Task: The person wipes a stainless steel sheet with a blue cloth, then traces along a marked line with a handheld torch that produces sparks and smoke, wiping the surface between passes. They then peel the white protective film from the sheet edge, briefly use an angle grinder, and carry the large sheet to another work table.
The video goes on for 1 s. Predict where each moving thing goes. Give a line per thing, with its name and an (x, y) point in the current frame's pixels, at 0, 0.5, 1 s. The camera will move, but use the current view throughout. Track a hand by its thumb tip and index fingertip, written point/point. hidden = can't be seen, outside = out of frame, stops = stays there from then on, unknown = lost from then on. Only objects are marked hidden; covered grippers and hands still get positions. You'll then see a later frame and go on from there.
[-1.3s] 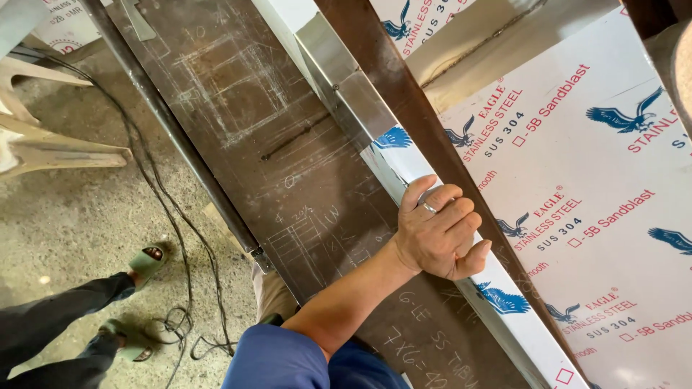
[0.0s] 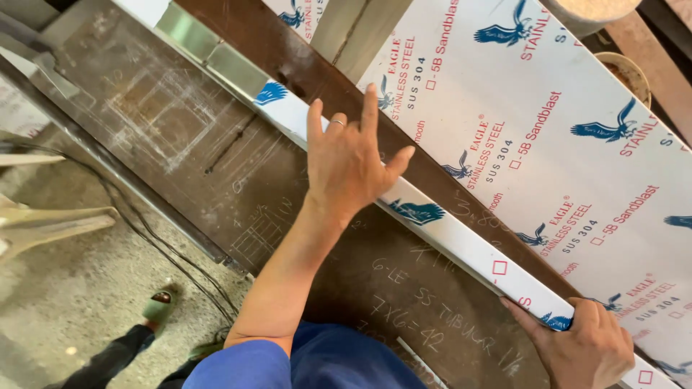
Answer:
bent stainless steel sheet with white protective film: (373, 182) (372, 189) (419, 172)
left hand: (407, 148)/(369, 93) (382, 141)/(357, 164) (431, 110)/(402, 133)
right hand: (514, 303)/(570, 320) (525, 313)/(584, 323) (528, 287)/(579, 304)

